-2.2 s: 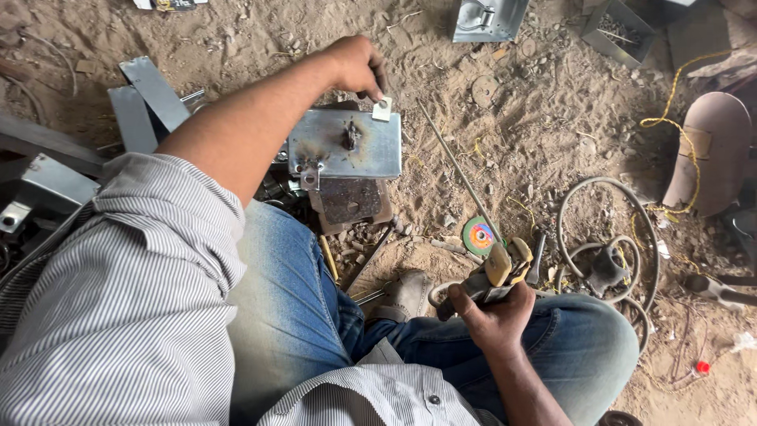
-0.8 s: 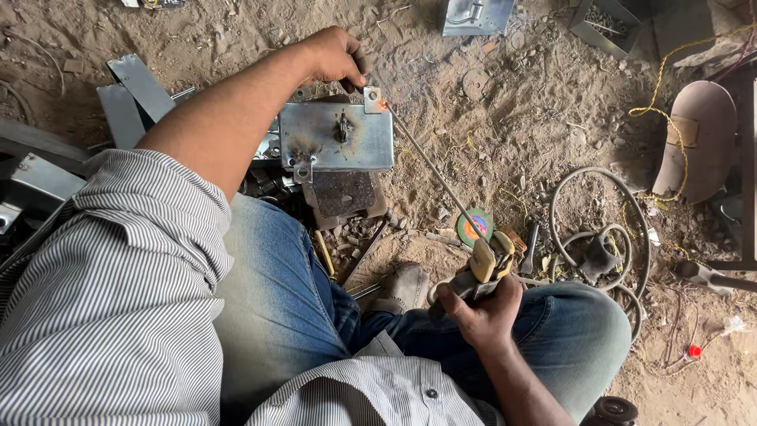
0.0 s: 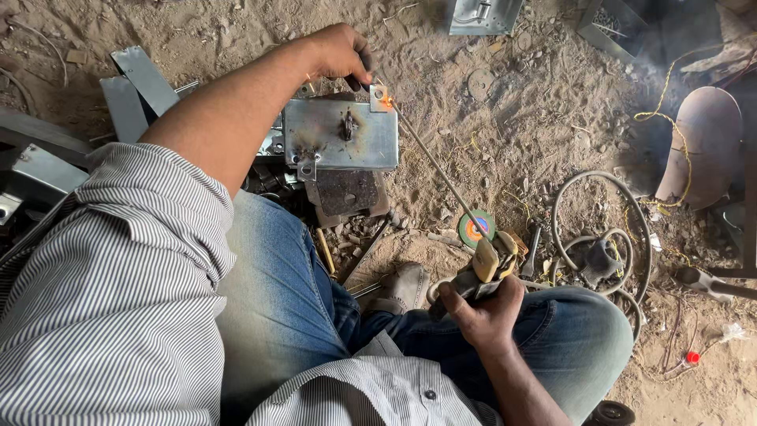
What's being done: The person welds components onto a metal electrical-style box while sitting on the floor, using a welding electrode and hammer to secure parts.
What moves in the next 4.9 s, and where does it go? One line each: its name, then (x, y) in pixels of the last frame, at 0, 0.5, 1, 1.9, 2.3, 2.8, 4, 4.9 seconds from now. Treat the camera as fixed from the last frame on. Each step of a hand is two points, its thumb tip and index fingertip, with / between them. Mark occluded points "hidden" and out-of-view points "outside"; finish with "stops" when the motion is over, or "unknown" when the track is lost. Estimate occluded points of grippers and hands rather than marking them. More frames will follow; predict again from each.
welding electrode holder with rod: (487, 267) (487, 267) (509, 267) (507, 265) (630, 250) (456, 271) stops
left hand: (367, 79)/(367, 71) (367, 74)/(368, 67) (370, 70)/(372, 61) (347, 45)/(376, 31) (441, 286)/(449, 234) (455, 368)/(476, 293) (455, 355)/(464, 279) (451, 355)/(466, 279)
right hand: (444, 287)/(460, 279) (445, 286)/(464, 287) (466, 282)/(483, 269) (463, 281)/(480, 271) (586, 240)/(603, 241) (420, 294)/(456, 249) (413, 285)/(451, 237) (417, 286)/(451, 249)

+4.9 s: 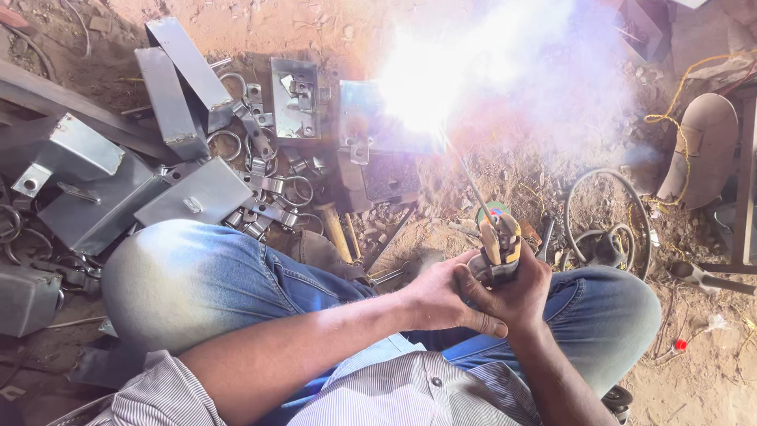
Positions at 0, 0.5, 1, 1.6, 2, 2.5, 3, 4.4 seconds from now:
welding electrode holder with rod: (499, 251) (504, 255) (502, 253) (509, 258) (509, 264) (508, 266) (507, 266) (476, 175)
left hand: (503, 334)/(508, 263) (502, 342)/(511, 272) (504, 338)/(510, 270) (500, 342)/(510, 265) (500, 347)/(505, 272) (498, 349)/(503, 275) (497, 347)/(497, 270) (439, 345)/(441, 306)
right hand: (459, 269)/(492, 234) (463, 274)/(492, 248) (461, 270)/(494, 240) (464, 276)/(491, 252) (466, 281)/(494, 261) (463, 282)/(498, 248) (464, 280)/(498, 243) (476, 184)/(476, 168)

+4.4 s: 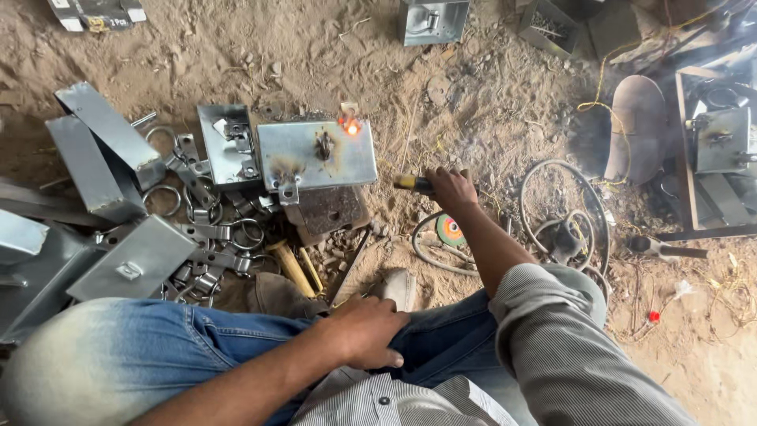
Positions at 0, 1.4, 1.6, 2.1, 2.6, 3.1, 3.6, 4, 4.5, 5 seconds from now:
small metal tab with hole: (349, 116) (344, 106) (345, 105) (342, 111) (341, 108) (344, 107) (344, 110) (344, 118) (348, 129) (343, 130)
left hand: (398, 369)/(399, 328) (231, 127)/(222, 122) (229, 125)/(223, 120) (222, 118)/(222, 116) (215, 117)/(217, 115) (212, 118)/(213, 116) (215, 118)/(206, 111) (211, 121)/(198, 111) (192, 126)/(181, 115) (184, 133)/(171, 121)
right hand: (430, 194)/(428, 178) (389, 149)/(377, 151) (388, 145)/(368, 149) (386, 145)/(365, 149) (387, 143)/(364, 147) (382, 147)/(361, 149) (372, 151)/(363, 153) (369, 158)/(360, 167) (374, 168)/(356, 167) (375, 168)/(362, 168)

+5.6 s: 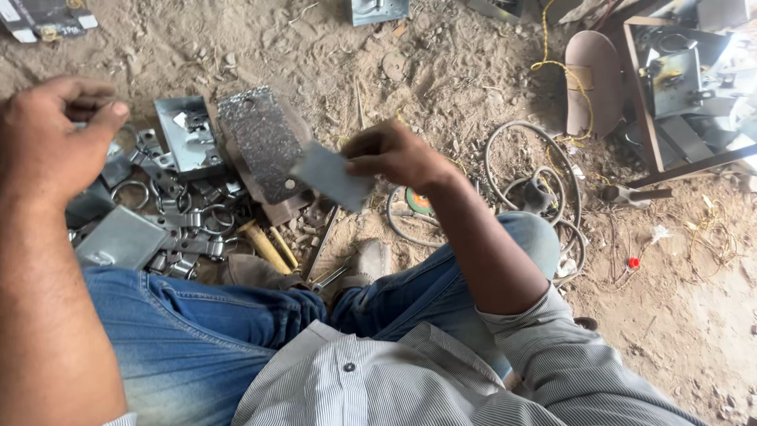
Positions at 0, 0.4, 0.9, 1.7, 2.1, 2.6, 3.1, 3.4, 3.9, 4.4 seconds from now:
galvanized metal box with weld marks: (335, 175) (493, 59) (464, 68) (464, 68) (464, 68) (484, 56) (519, 71) (577, 230) outside hidden
left hand: (123, 112)/(109, 94) (174, 98)/(164, 81) (167, 104)/(156, 87) (190, 169)/(175, 140) (196, 243)/(193, 206) (190, 266)/(201, 238) (213, 196)/(208, 159) (238, 184)/(235, 154) (232, 174)/(228, 143) (248, 175)/(240, 143)
right hand: (350, 168)/(342, 161) (497, 60)/(501, 39) (368, 132)/(365, 108) (421, 94)/(419, 96) (438, 71)/(447, 71) (459, 66)/(464, 73) (531, 79)/(534, 79) (569, 224)/(574, 221) outside (646, 139)/(642, 124)

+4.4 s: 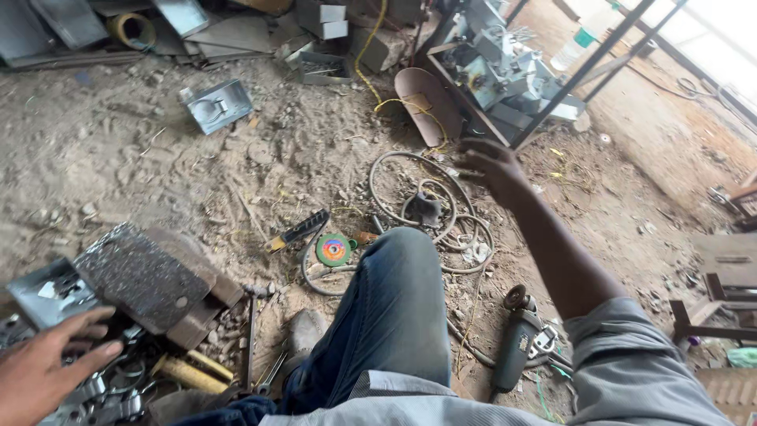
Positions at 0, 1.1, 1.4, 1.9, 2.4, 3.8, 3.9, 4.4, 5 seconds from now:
left hand: (123, 345)/(106, 314) (119, 367)/(112, 328) (116, 369)/(107, 328) (119, 371)/(110, 328) (124, 370)/(113, 330) (127, 369)/(118, 328) (127, 375)/(116, 332) (124, 384)/(114, 346) (135, 371)/(124, 329)
right hand: (468, 153)/(462, 141) (253, 285)/(243, 270) (250, 290)/(236, 275) (251, 291)/(239, 275) (252, 292)/(238, 276) (257, 292)/(243, 272) (254, 295)/(237, 275) (249, 301)/(231, 280) (256, 293)/(240, 274)

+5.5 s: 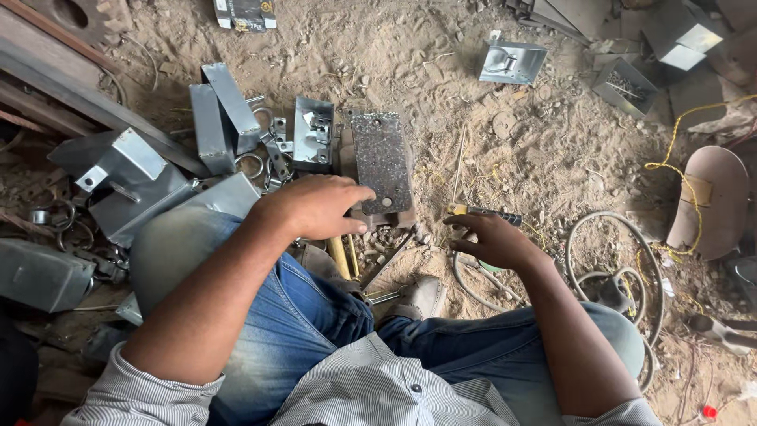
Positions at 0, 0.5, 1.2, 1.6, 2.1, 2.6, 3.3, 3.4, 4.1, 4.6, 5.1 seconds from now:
open metal box with ring clamp: (212, 129) (212, 129) (212, 129) (212, 129) (212, 129) (212, 129) (212, 129) (209, 106) (209, 103) (238, 125) (445, 142)
left hand: (364, 231)/(370, 194) (361, 236)/(369, 194) (353, 235)/(357, 201) (366, 232)/(367, 201) (349, 207)/(352, 176) (240, 107)/(227, 82) (214, 137)/(191, 108) (224, 138)/(188, 108) (208, 106)/(172, 91) (206, 88)/(186, 85) (344, 98)/(340, 89)
right hand: (451, 244)/(447, 222) (451, 247)/(447, 217) (454, 250)/(449, 224) (460, 244)/(455, 216) (448, 236)/(444, 215) (454, 241)/(453, 216) (445, 237)/(440, 209) (449, 237)/(442, 208) (453, 241)/(445, 209) (454, 245)/(449, 215) (530, 160)/(501, 134)

